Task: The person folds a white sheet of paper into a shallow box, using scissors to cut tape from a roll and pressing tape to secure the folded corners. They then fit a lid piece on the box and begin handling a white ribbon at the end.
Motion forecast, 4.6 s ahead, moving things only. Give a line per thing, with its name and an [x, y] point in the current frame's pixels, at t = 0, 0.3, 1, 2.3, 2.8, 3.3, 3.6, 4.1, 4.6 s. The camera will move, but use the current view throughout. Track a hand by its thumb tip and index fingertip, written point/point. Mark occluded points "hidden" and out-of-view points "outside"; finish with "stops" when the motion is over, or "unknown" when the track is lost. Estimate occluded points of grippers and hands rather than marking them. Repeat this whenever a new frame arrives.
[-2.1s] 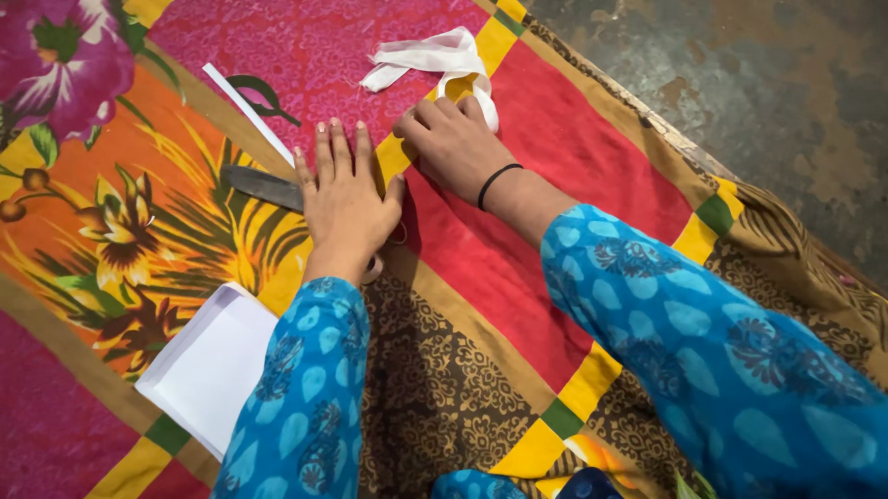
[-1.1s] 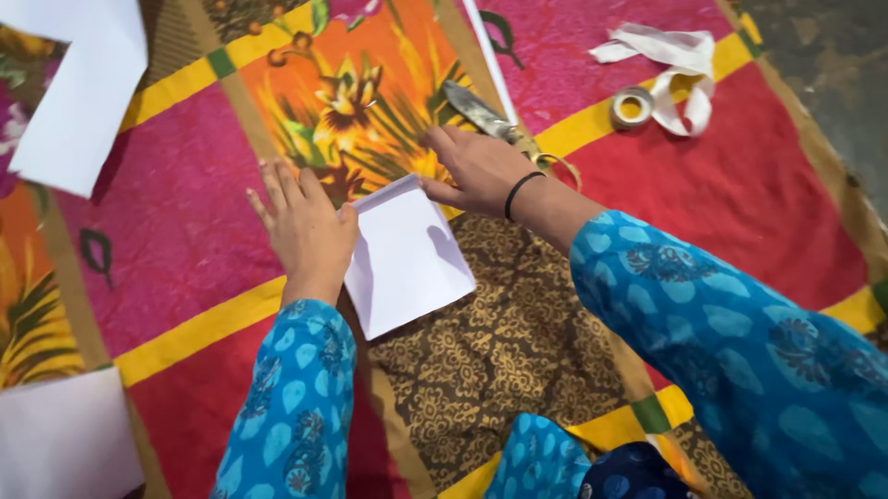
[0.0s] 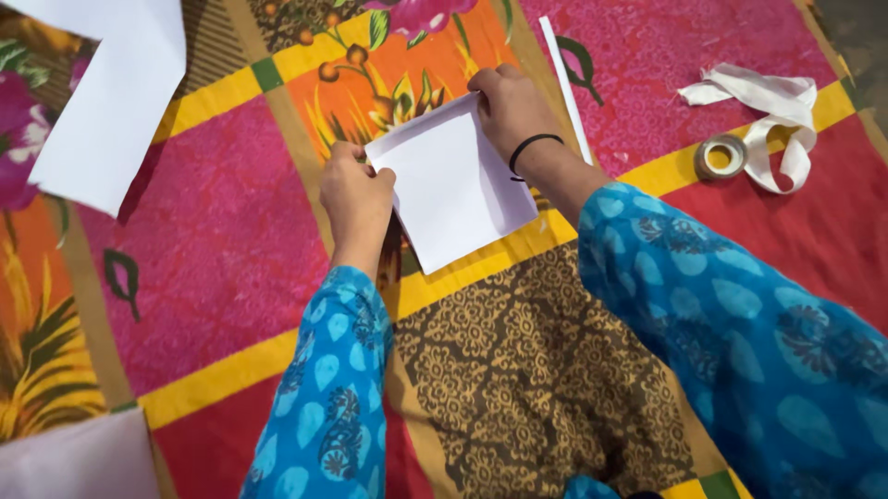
shallow white paper lid: [451, 183] [441, 168] [417, 208] stops
deep white paper box: [76, 469] [76, 469] [76, 469] [76, 469] [89, 471] [110, 439] [162, 376] [266, 309] [318, 304]
left hand: [385, 172]/[360, 155] [381, 160]/[361, 146] [316, 172]/[228, 107] outside outside outside outside [136, 367]/[130, 311] [224, 303]/[227, 272]
right hand: [482, 95]/[474, 86] [476, 91]/[471, 76] [398, 105]/[401, 40] outside [32, 481]/outside [89, 408]/[34, 408] [163, 344]/[110, 336] [284, 293]/[245, 273] [342, 294]/[314, 259]

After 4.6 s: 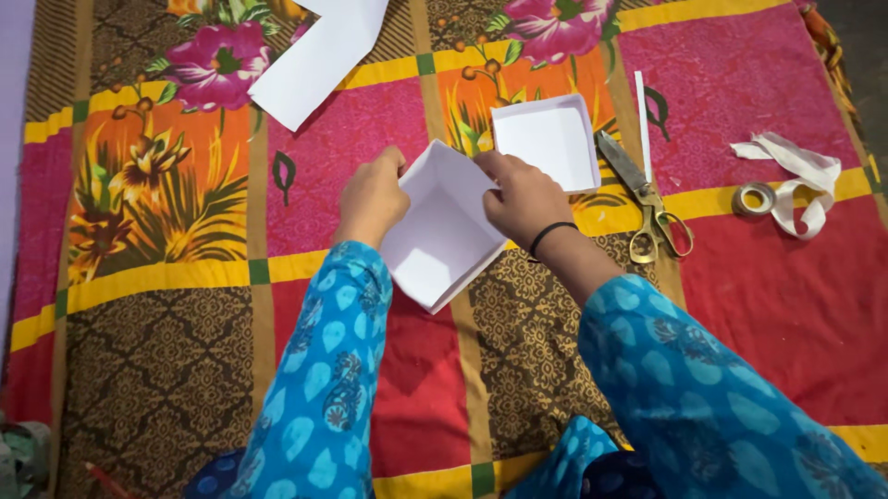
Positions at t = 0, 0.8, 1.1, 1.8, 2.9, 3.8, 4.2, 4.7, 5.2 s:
deep white paper box: [438, 227] [441, 230] [439, 226] [440, 235] [446, 223] [444, 227] [444, 226] [448, 218] [449, 201]
left hand: [393, 189]/[400, 168] [406, 188]/[429, 170] [394, 214]/[405, 178] [390, 216]/[417, 197] [417, 196]/[423, 177] [436, 151]/[422, 176] [431, 146]/[417, 176] [390, 151]/[348, 168] [398, 170]/[399, 173]
right hand: [494, 191]/[480, 162] [479, 174]/[471, 153] [474, 173]/[471, 147] [471, 166]/[449, 131] [480, 171]/[478, 165] [461, 158]/[474, 180] [463, 158]/[474, 181] [499, 162]/[495, 153] [507, 170]/[514, 170]

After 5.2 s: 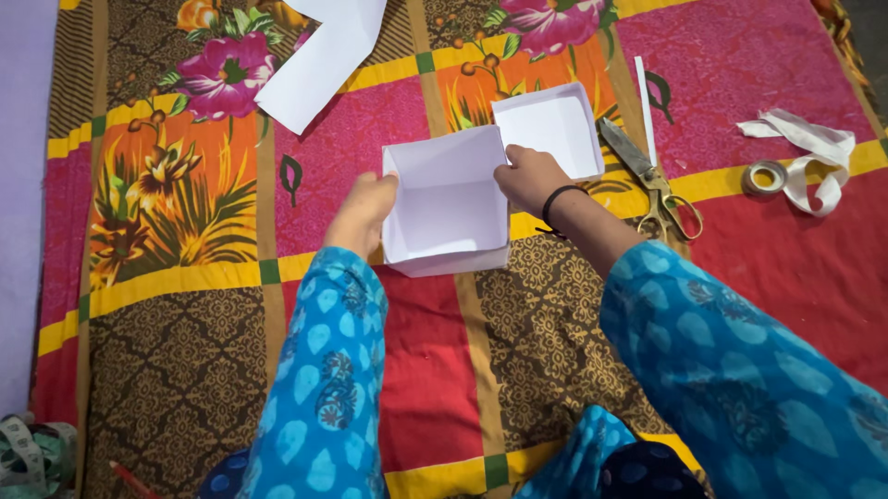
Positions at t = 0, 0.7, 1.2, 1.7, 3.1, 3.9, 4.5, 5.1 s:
deep white paper box: [445, 201] [446, 200] [451, 205] [454, 202] [456, 186] [456, 186] [455, 177] [446, 180]
left hand: [395, 174]/[397, 177] [393, 180]/[382, 140] [392, 166]/[405, 156] [390, 150]/[401, 150] [450, 105]/[411, 71] [492, 174]/[472, 84] [493, 177]/[466, 154] [471, 174]/[479, 137]
right hand: [502, 169]/[509, 169] [500, 165]/[509, 122] [495, 143]/[495, 136] [502, 138]/[502, 131] [533, 109]/[538, 93] [555, 127]/[564, 106] [520, 178]/[480, 139] [526, 172]/[488, 137]

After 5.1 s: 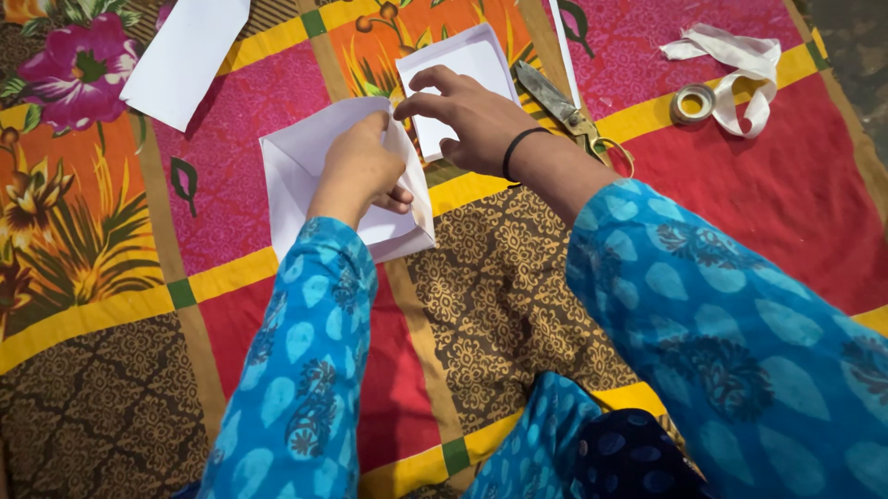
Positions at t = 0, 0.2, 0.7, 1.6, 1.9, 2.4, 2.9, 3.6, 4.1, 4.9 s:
shallow white paper lid: [459, 86] [459, 86] [459, 86] [459, 86] [459, 86] [450, 73] [442, 80] outside [325, 53] [343, 179]
left hand: [390, 161]/[392, 115] [404, 163]/[394, 127] [386, 163]/[387, 113] [429, 77]/outside [446, 99]/[390, 27] [426, 129]/[369, 90] [408, 142]/[370, 117] outside [230, 42]/[266, 27] [284, 164]/[287, 163]
right hand: [452, 148]/[400, 115] [448, 148]/[400, 112] [448, 147]/[402, 110] [442, 104]/[435, 49] [459, 103]/[459, 40] [484, 118]/[488, 57] [484, 120]/[492, 88] [502, 36]/outside [444, 25]/[429, 9] [422, 134]/[423, 95]

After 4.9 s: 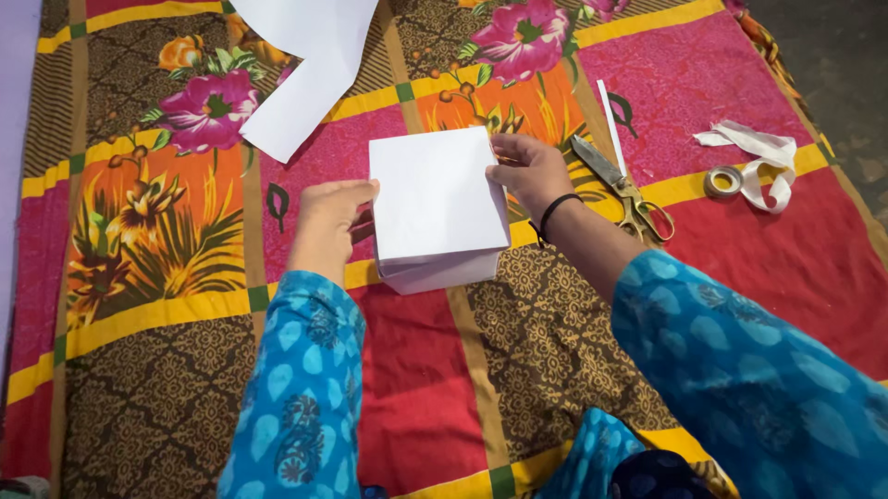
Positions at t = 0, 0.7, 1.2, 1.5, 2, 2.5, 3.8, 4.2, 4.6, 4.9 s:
left hand: [374, 184]/[373, 185] [379, 188]/[378, 196] [391, 207]/[386, 216] [389, 212]/[385, 222] [389, 202]/[362, 162] [376, 146]/[381, 154] [370, 151]/[370, 148] [387, 171]/[376, 208] [391, 203]/[382, 237] [395, 206]/[382, 239]
right hand: [489, 171]/[491, 141] [488, 169]/[491, 149] [486, 169]/[491, 169] [480, 171]/[488, 171] [485, 163]/[480, 128] [475, 137]/[477, 134] [470, 138]/[476, 129] [477, 158]/[495, 176] [467, 181]/[484, 184] [469, 184]/[485, 186]

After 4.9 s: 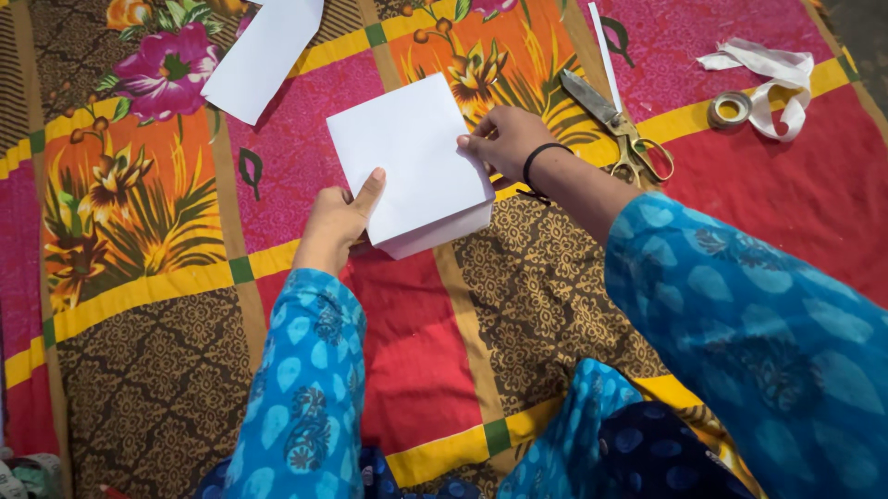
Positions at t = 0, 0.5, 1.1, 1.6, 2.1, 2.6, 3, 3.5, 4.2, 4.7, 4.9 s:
shallow white paper lid: [409, 158] [412, 154] [408, 157] [411, 160] [416, 167] [419, 164] [424, 141] [431, 138] [420, 102] [432, 60] [439, 82]
deep white paper box: [420, 212] [423, 211] [423, 209] [422, 204] [418, 206] [417, 208] [408, 207] [405, 198] stops
left hand: [382, 173]/[373, 208] [386, 169]/[374, 205] [370, 145]/[302, 123] [381, 153]/[328, 115] [364, 140]/[334, 114] [342, 131]/[343, 126] [342, 142]/[345, 149] [355, 165]/[354, 177] [305, 84]/[328, 81] [333, 74]/[357, 77] [303, 75]/[348, 92]
right hand: [458, 143]/[477, 144] [463, 144]/[479, 160] [467, 117]/[474, 92] [463, 142]/[449, 97] [458, 135]/[452, 89] [506, 130]/[516, 186] [504, 95]/[486, 143] [500, 108]/[514, 103] outside/[473, 10] [540, 8]/[549, 7] [537, 48]/[540, 32]

